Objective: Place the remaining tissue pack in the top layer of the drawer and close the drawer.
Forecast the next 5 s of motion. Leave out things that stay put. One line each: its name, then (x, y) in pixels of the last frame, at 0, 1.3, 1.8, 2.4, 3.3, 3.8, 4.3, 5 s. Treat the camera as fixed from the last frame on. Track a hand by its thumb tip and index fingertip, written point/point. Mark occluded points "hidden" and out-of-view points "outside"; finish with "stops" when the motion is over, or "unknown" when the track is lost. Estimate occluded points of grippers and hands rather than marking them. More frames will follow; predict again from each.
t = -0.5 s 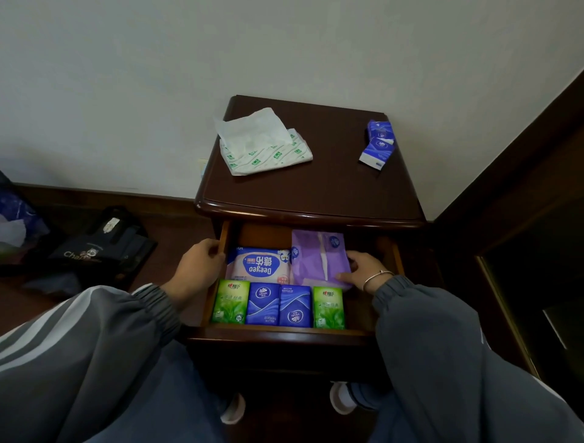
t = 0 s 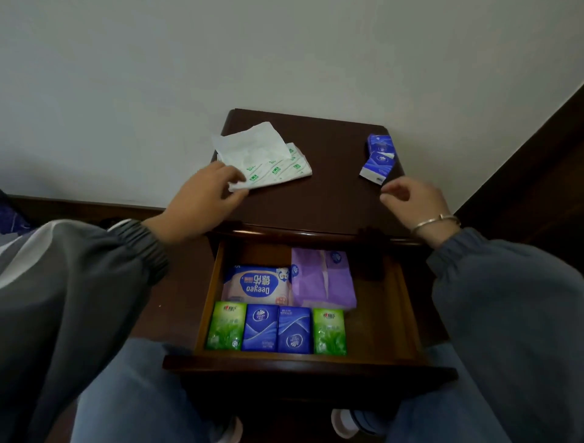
white tissue pack with green print: (265, 163) (266, 165) (263, 163) (240, 204) (262, 256) (285, 307) (274, 274) (281, 273)
pair of blue pocket tissue packs: (379, 159) (379, 148) (382, 159) (378, 309) (365, 333) (366, 329) stops
left hand: (247, 187)/(245, 175) (247, 176)/(228, 135) (238, 170)/(230, 137) (210, 208)/(195, 175) (228, 249)/(227, 210) (253, 304)/(248, 275) (251, 303)/(251, 267) (224, 372)/(245, 284)
right hand: (382, 196)/(381, 192) (370, 142)/(378, 135) (366, 158)/(378, 158) (366, 312)/(371, 292) (359, 338)/(360, 289) (324, 316)/(328, 316) (310, 277)/(325, 268) (389, 394)/(389, 284)

